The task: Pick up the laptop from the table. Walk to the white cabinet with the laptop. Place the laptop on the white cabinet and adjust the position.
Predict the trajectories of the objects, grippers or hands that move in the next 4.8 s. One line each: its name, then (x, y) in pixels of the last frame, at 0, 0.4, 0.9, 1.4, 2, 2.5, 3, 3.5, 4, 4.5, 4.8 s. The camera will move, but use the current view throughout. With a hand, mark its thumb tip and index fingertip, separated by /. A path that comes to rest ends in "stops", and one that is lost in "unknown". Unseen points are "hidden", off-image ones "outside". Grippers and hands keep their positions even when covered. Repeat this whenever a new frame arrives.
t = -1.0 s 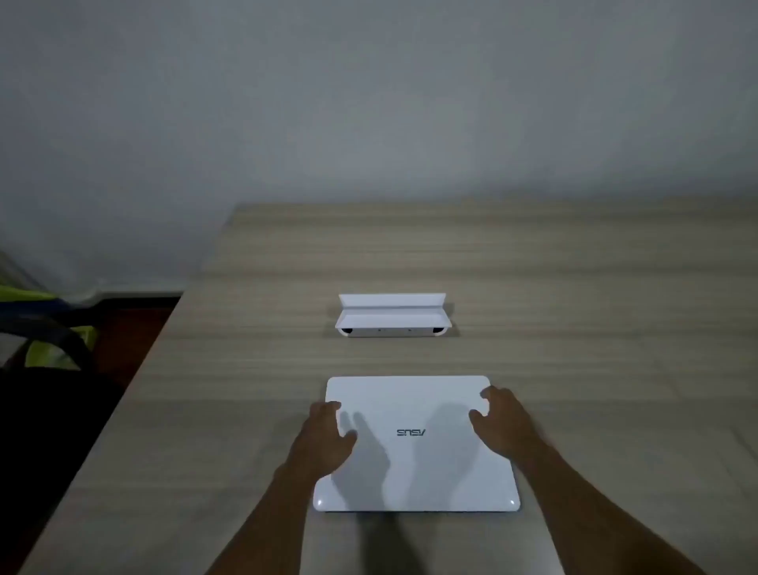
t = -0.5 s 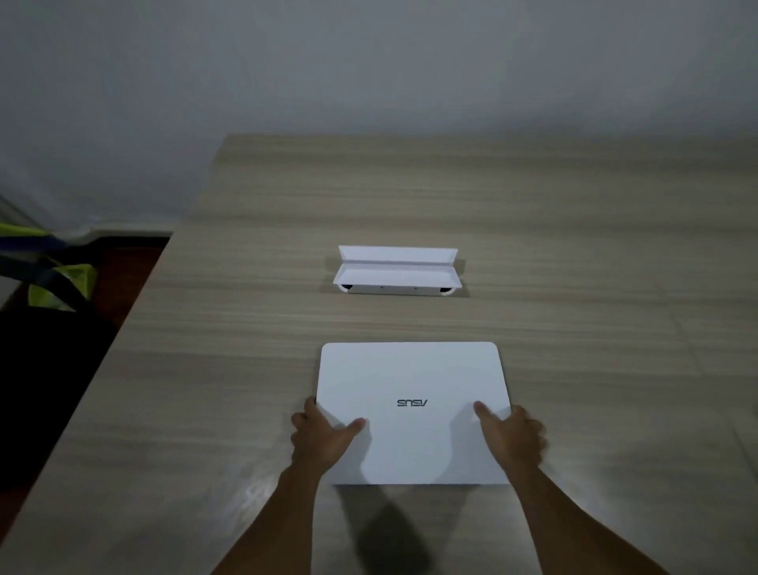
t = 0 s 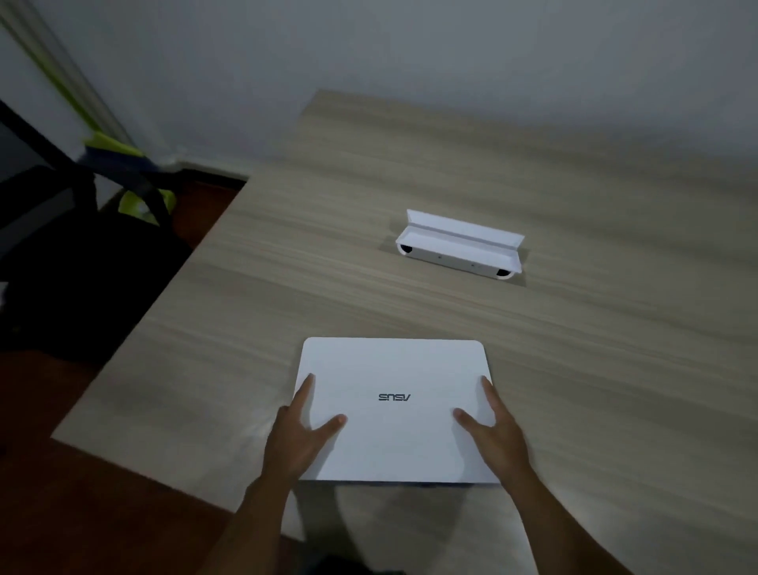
white ASUS laptop: (396, 404) (244, 468) outside outside outside outside outside outside outside outside outside
left hand: (346, 415)/(310, 376) (192, 518)/(139, 493) outside outside outside unknown
right hand: (456, 410)/(485, 378) (317, 436)/(337, 387) outside outside outside outside outside outside outside outside outside

